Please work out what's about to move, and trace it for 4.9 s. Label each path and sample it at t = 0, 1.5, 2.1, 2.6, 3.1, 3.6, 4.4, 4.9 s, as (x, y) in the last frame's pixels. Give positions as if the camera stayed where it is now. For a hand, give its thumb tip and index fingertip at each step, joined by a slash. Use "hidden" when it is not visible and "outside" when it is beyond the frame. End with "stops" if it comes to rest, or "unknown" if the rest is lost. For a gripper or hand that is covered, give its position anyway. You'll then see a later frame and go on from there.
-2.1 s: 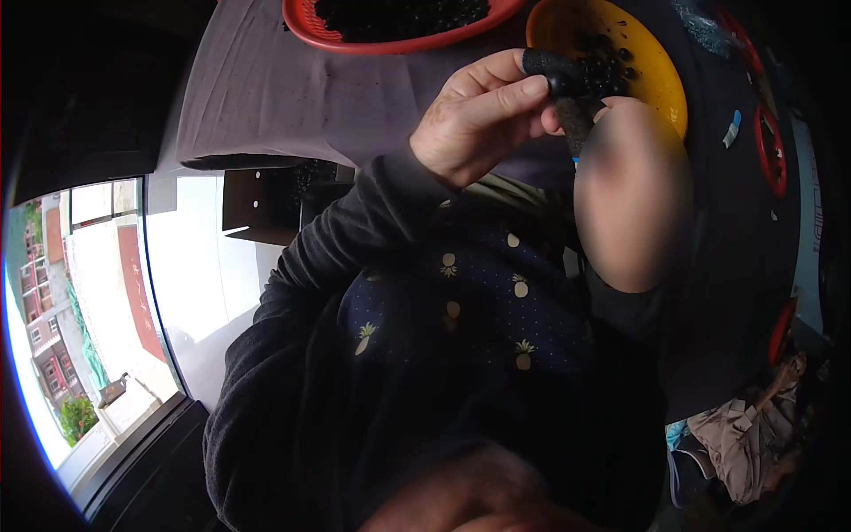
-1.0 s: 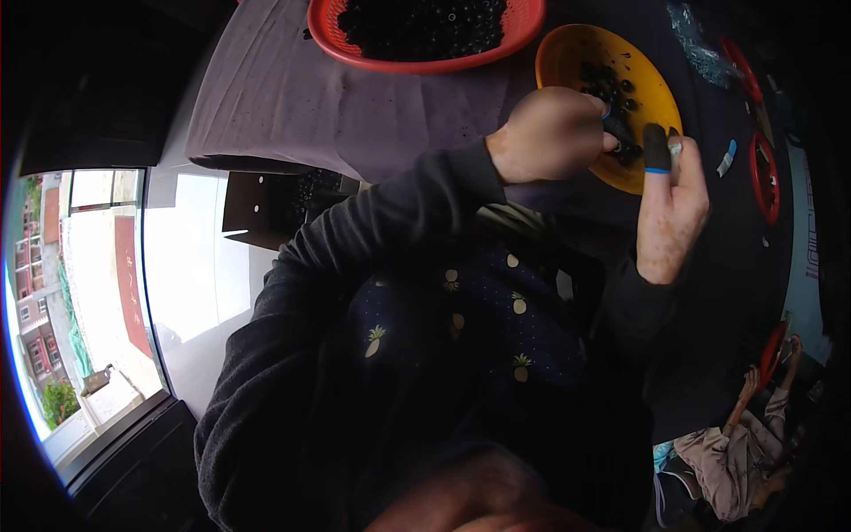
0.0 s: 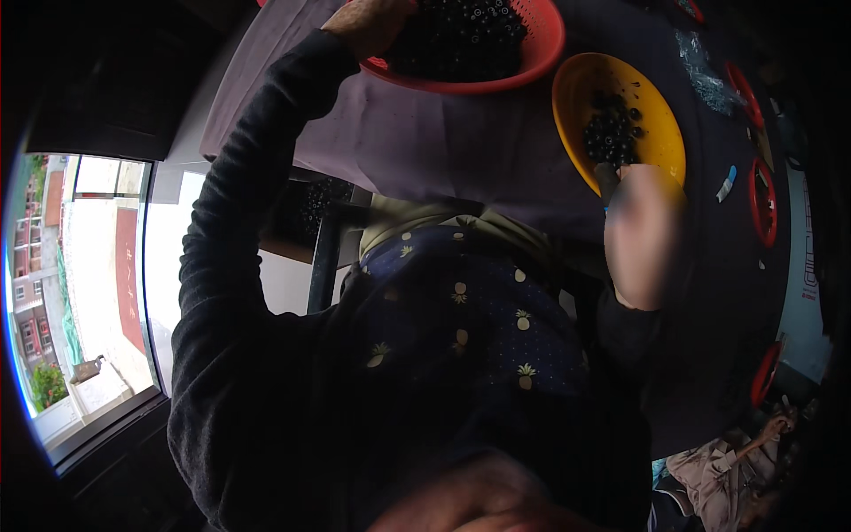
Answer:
small black rubber cap: hidden hidden (537, 120) (553, 127) (558, 129) (564, 130) (564, 132) (566, 139)
left hand: (381, 28)/(380, 27) (445, 33)/(450, 26) (512, 118)/(548, 112) (528, 119)/(560, 122) (528, 131)/(563, 113) (530, 131)/(567, 116) (533, 136)/(567, 117) (546, 128)/(565, 142)
right hand: (615, 174)/(618, 171) (570, 175)/(587, 172) (536, 154)/(571, 143) (538, 147)/(583, 147) (542, 150)/(584, 149) (552, 153)/(593, 149) (547, 157)/(589, 152) (590, 153)/(611, 129)

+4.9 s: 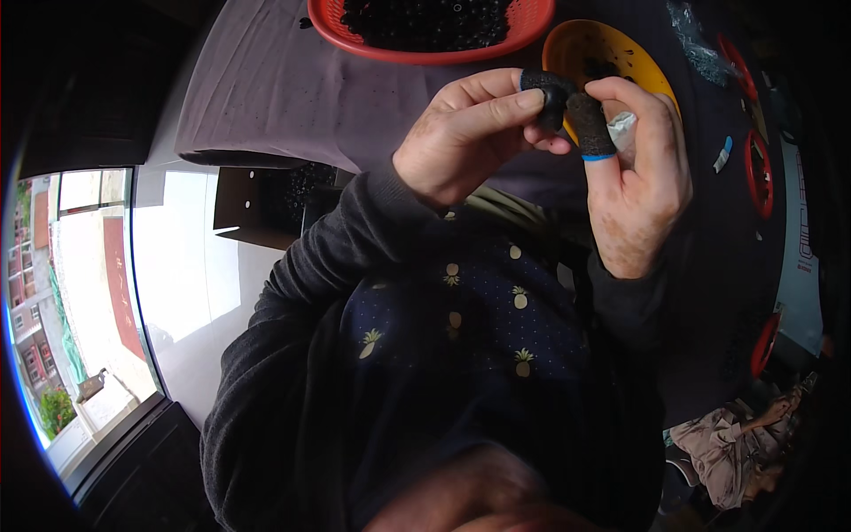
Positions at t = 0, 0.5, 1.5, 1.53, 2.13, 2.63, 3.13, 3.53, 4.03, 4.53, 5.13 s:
small knife with white wrapped handle: (621, 129) (589, 138) (591, 120) (591, 121) hidden hidden hidden hidden hidden (551, 127) hidden
small black rubber cap: (553, 101) (558, 101) (550, 97) (551, 97) (541, 99) (540, 93) (542, 96) (536, 92) (530, 93) (528, 101) (521, 88)
left hand: (530, 90)/(553, 104) (538, 107)/(559, 87) (528, 100)/(549, 84) (530, 104)/(551, 84) (518, 119)/(545, 77) (520, 104)/(540, 72) (518, 114)/(544, 72) (517, 101)/(539, 74) (514, 101)/(537, 79) (499, 106)/(531, 83) (485, 91)/(526, 79)
right hand: (581, 116)/(603, 88) (586, 139)/(582, 99) (538, 122)/(583, 122) (537, 122)/(585, 122) (531, 121)/(580, 122) (536, 119)/(586, 111) (537, 122)/(584, 112) (523, 114)/(576, 111) (525, 119)/(562, 115) (534, 144)/(548, 122) (537, 149)/(557, 127)

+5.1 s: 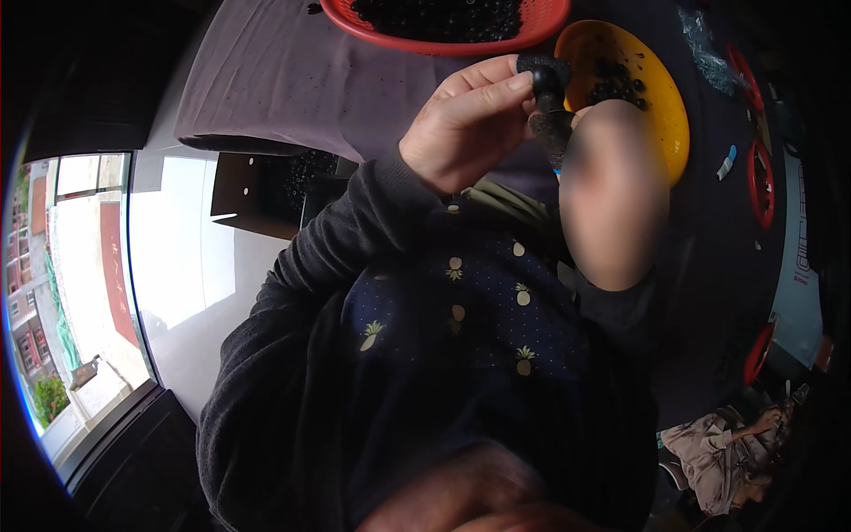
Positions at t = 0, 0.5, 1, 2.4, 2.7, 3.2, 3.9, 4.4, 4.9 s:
small black rubber cap: (544, 81) (559, 93) (562, 96) (559, 91) (560, 91) (560, 95) (560, 97) (559, 91) (562, 98)
left hand: (507, 81)/(549, 72) (533, 91)/(562, 85) (539, 101)/(569, 88) (539, 88)/(565, 80) (540, 92)/(564, 80) stops
right hand: (554, 144)/(578, 123) (550, 121)/(592, 118) (551, 120)/(593, 121) (553, 123)/(591, 121) (551, 116)/(591, 119) (551, 119)/(592, 122) (544, 125)/(583, 125) (555, 123)/(595, 112) (547, 133)/(580, 120)

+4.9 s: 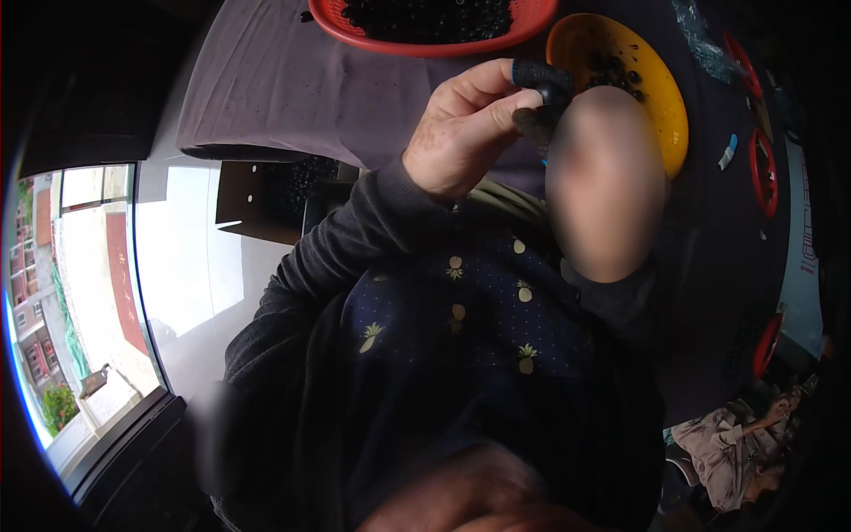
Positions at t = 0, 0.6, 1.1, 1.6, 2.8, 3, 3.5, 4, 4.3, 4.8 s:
small black rubber cap: (551, 94) (551, 104) (610, 150) hidden hidden hidden hidden hidden hidden hidden
small black rubber cap: hidden hidden hidden hidden hidden hidden (552, 2) (559, 76) (562, 67) (550, 54)
left hand: (527, 94)/(552, 75) (533, 98)/(563, 100) (599, 168)/(593, 156) (584, 120)/(593, 105) outside (462, 2)/outside (534, 1)/outside (524, 76)/(564, 59) (518, 71)/(565, 50) (510, 60)/(555, 46)
right hand: (539, 130)/(570, 116) (578, 117)/(611, 103) (639, 123)/(648, 123) (637, 139)/(642, 136) (588, 134)/(610, 137) (587, 136)/(605, 134) (593, 104)/(616, 102) (544, 101)/(595, 89) (553, 95)/(596, 77) (532, 83)/(588, 72)

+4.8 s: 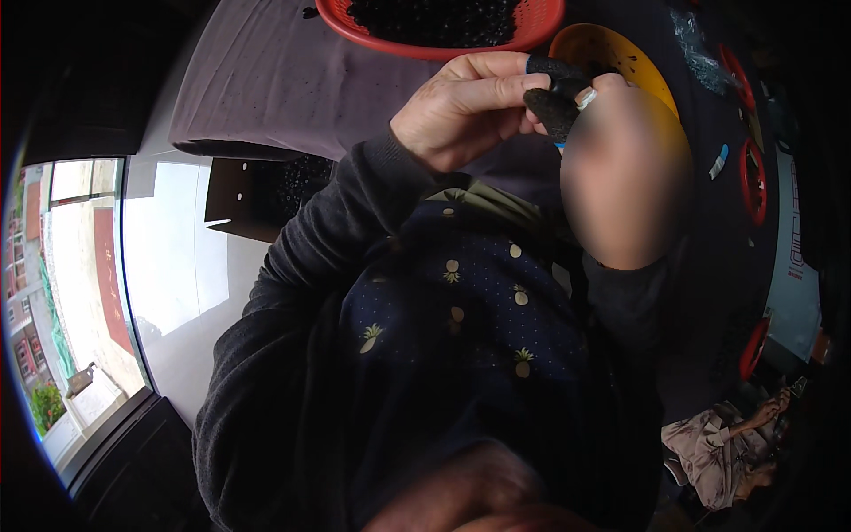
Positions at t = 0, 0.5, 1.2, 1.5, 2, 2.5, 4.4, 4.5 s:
small knife with white wrapped handle: (585, 98) (602, 116) (594, 117) (588, 107) hidden hidden (629, 149) (628, 151)
left hand: (525, 86)/(565, 76) (537, 78)/(565, 93) (532, 80)/(566, 75) (531, 89)/(561, 72) (542, 101)/(572, 74) (539, 84)/(564, 66) outside outside
right hand: (540, 106)/(590, 99) (547, 107)/(600, 103) (549, 111)/(593, 97) (544, 112)/(596, 104) (551, 115)/(586, 105) (570, 112)/(599, 81) (621, 159)/(627, 146) (620, 160)/(627, 148)

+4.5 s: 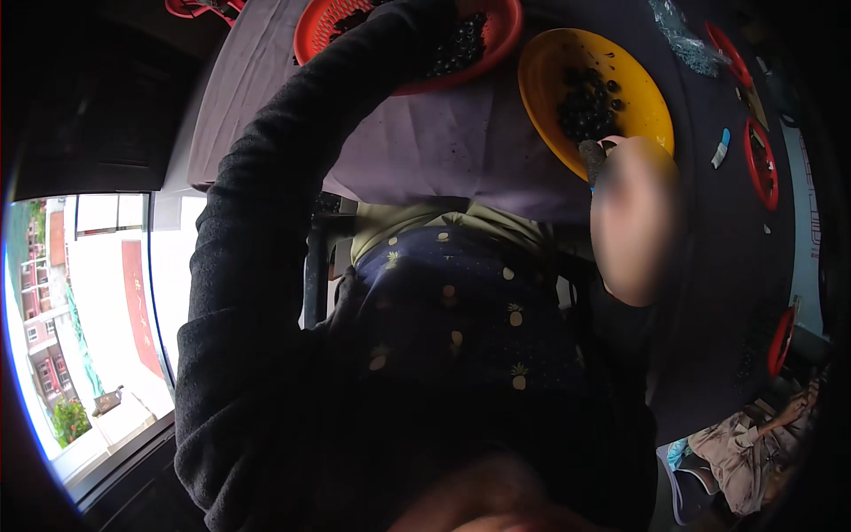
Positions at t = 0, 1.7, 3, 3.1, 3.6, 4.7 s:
small knife with white wrapped handle: (608, 145) hidden (523, 131) (516, 121) (519, 140) (532, 147)
small black rubber cap: hidden (447, 85) (488, 121) (486, 121) (490, 132) (491, 135)
left hand: (469, 0)/(453, 0) (435, 95)/(442, 67) (454, 131)/(492, 111) (455, 133)/(491, 111) (457, 138)/(497, 123) (469, 139)/(502, 126)
right hand: (600, 156)/(607, 142) (518, 137)/(525, 106) (493, 138)/(515, 115) (494, 139)/(518, 118) (481, 156)/(520, 136) (495, 158)/(534, 139)

